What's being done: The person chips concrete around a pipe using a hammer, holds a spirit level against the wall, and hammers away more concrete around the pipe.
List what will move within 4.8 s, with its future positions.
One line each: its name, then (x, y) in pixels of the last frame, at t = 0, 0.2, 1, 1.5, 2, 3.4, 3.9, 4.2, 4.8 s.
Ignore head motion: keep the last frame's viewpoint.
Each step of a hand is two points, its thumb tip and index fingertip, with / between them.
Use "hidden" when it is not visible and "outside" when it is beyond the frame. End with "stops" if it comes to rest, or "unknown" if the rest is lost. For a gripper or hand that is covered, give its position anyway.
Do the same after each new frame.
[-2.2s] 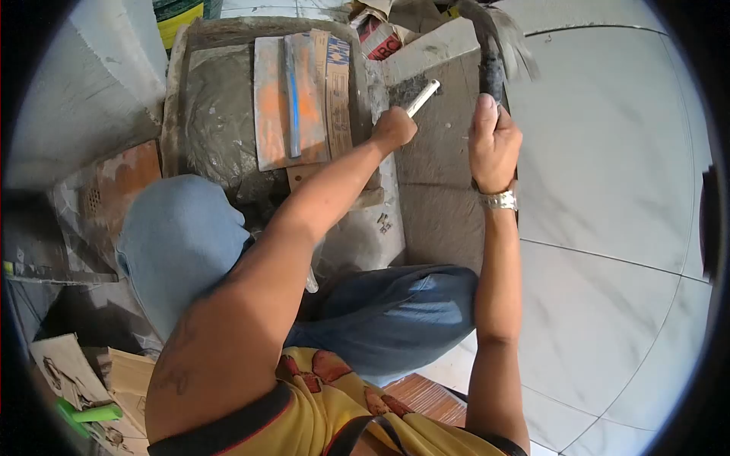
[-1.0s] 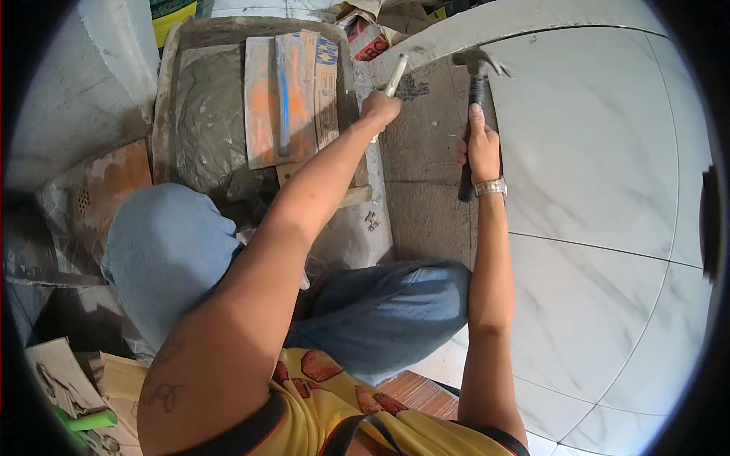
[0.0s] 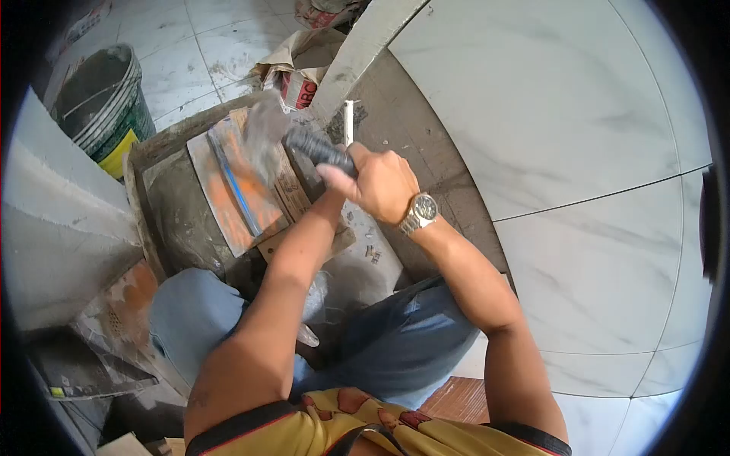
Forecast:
claw hammer with black taped handle: (325, 154) (365, 141) (372, 114) (366, 101) (363, 114) (365, 115) (396, 109) (398, 112) (330, 148)
left hand: (360, 150)/(361, 157) (359, 153)/(356, 156) (346, 145)/(340, 148) (344, 145)/(340, 145) (341, 148)/(337, 147) (337, 144)/(331, 144) (356, 137)/(353, 148) (358, 141)/(355, 156) (363, 150)/(358, 159)
right hand: (330, 169)/(360, 164) (359, 149)/(383, 154) (359, 122)/(382, 136) (361, 120)/(383, 136) (365, 122)/(389, 139) (362, 121)/(391, 141) (393, 123)/(400, 151) (395, 127)/(406, 151) (334, 161)/(364, 158)

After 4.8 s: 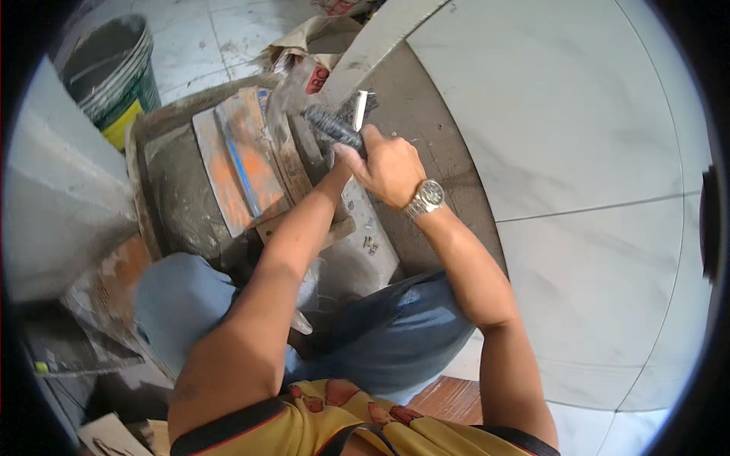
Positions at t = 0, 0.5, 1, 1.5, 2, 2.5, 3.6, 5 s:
claw hammer with black taped handle: (342, 133) (370, 136) (377, 123) (360, 110) (364, 128) (360, 125) (355, 125) (363, 95)
white plastic stick: (356, 129) (352, 130) (347, 125) (344, 120) (340, 112) (345, 115) (345, 117) (340, 110)
left hand: (371, 140)/(365, 149) (361, 148)/(355, 152) (357, 137)/(349, 148) (353, 123)/(349, 133) (346, 134)/(339, 137) (351, 128)/(344, 128) (356, 129)/(354, 133) (347, 119)/(341, 122)
right hand: (346, 146)/(376, 147) (354, 151)/(378, 150) (369, 130)/(388, 146) (353, 117)/(373, 135) (360, 136)/(381, 154) (354, 135)/(380, 149) (348, 137)/(365, 126) (354, 108)/(375, 126)

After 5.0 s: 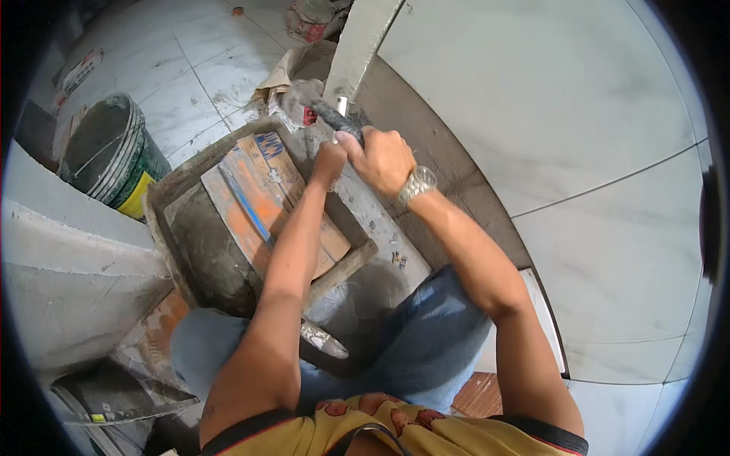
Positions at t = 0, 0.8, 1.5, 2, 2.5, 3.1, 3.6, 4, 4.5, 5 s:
claw hammer with black taped handle: (344, 125) (343, 152) (362, 135) (365, 136) (364, 142) (325, 140) (352, 139) (388, 166) (382, 168) (372, 144)
white plastic stick: (338, 137) (350, 143) (349, 149) (349, 152) (350, 143) (346, 141) (346, 143) (343, 155) (351, 144) (352, 144)
left hand: (346, 144)/(342, 148) (359, 144)/(364, 153) (361, 147)/(360, 154) (355, 150)/(355, 158) (361, 149)/(356, 156) (361, 144)/(358, 152) (362, 149)/(359, 152) (358, 164)/(358, 166) (361, 151)/(363, 151) (365, 148)/(364, 154)
right hand: (338, 142)/(365, 151) (339, 164)/(368, 163) (348, 145)/(376, 151) (361, 137)/(391, 150) (354, 145)/(383, 154) (326, 156)/(361, 156) (347, 149)/(376, 154) (390, 184)/(409, 176) (377, 190)/(405, 185) (362, 159)/(389, 160)

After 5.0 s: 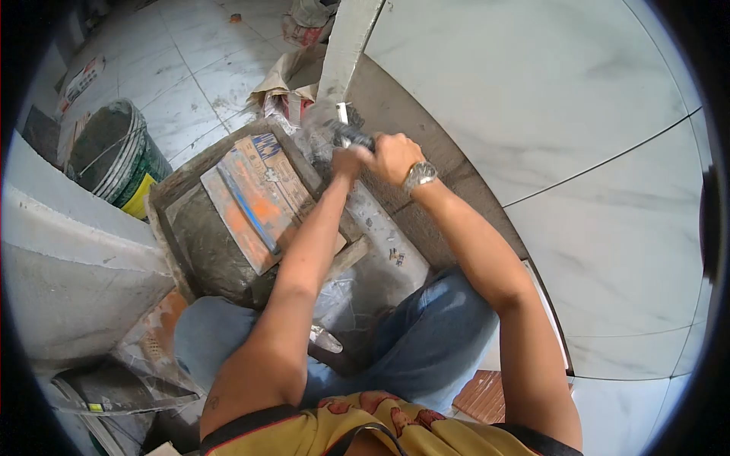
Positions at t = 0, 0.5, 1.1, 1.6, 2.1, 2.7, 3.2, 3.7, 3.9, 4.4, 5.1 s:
claw hammer with black taped handle: (359, 139) (343, 134) (363, 128) (386, 156) (346, 147) (364, 134) (380, 153) (447, 244) (443, 305) (422, 336) (448, 362)
white plastic stick: (346, 142) (340, 140) (340, 148) (336, 140) (340, 144) (339, 148) (340, 157) (353, 164) (364, 172) (263, 143) (290, 129)
left hand: (358, 145)/(358, 152) (354, 156)/(350, 162) (347, 147)/(348, 157) (347, 144)/(346, 152) (346, 149)/(347, 153) (350, 148)/(346, 161) (343, 157)/(348, 164) (360, 158)/(364, 167) (373, 164)/(375, 168) (275, 146)/(271, 150) (314, 132)/(311, 130)
right hand: (350, 153)/(377, 154) (338, 145)/(363, 151) (356, 139)/(380, 146) (380, 170)/(412, 182) (346, 160)/(376, 165) (357, 142)/(382, 158) (376, 168)/(404, 169) (467, 251)/(470, 243) (463, 301)/(465, 301) (428, 338)/(431, 338) (452, 367)/(452, 364)

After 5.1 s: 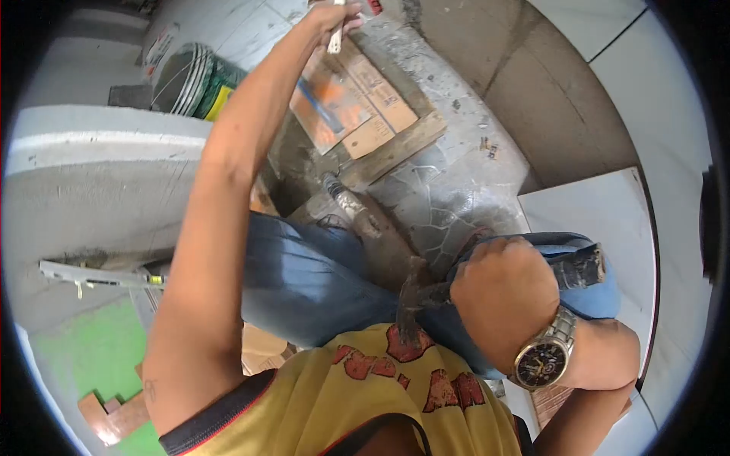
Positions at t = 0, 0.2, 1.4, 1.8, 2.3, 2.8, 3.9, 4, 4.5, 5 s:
claw hammer with black taped handle: (473, 285) (475, 281) (462, 276) (463, 274) (469, 266) (454, 266) (466, 271) stops
white plastic stick: (339, 14) (325, 14) (301, 33) (384, 114) (360, 89) stops
left hand: (357, 8)/(356, 8) (344, 25)/(342, 22) (330, 35)/(324, 31) (375, 119)/(389, 104) (274, 86)/(271, 87) (254, 130)/(254, 125) (267, 112)/(265, 112) (259, 126)/(258, 124) (266, 141)/(261, 136) (282, 56)/(277, 64)
right hand: (475, 295)/(481, 293) (476, 297)/(483, 295) (477, 276)/(483, 275) (477, 271)/(483, 271) (489, 261)/(494, 261) (472, 259)/(476, 259) (487, 267)/(490, 267) (482, 270)/(484, 271) (478, 263)/(482, 262) (474, 267)/(479, 265)

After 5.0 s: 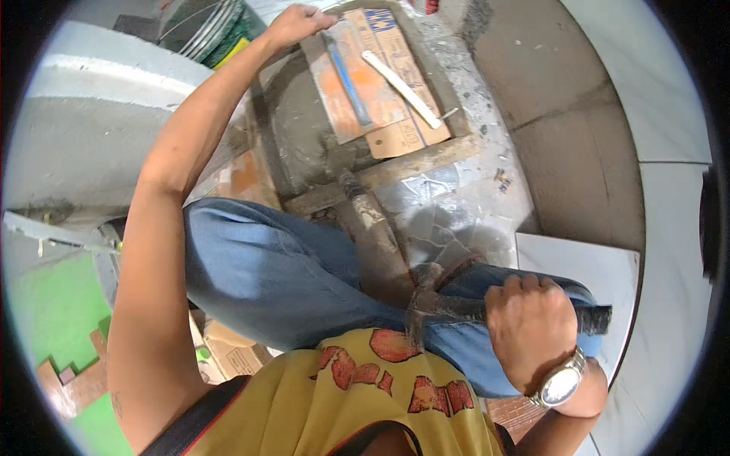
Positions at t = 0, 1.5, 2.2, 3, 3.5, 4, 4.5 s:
claw hammer with black taped handle: (490, 311) (495, 312) (508, 322) (526, 225) (516, 175) (505, 168) (501, 157)
white plastic stick: (401, 88) (401, 88) (401, 90) (494, 82) stops
left hand: (332, 25)/(321, 32) (375, 31)/(357, 34) (381, 84)/(395, 76) (509, 92)/(504, 98) (508, 91)/(511, 106) stops
right hand: (505, 312)/(507, 310) (504, 316)/(510, 312) (508, 329)/(511, 333) (517, 253)/(548, 254) (516, 199)/(539, 199) (494, 187)/(533, 200) (492, 177)/(530, 189)

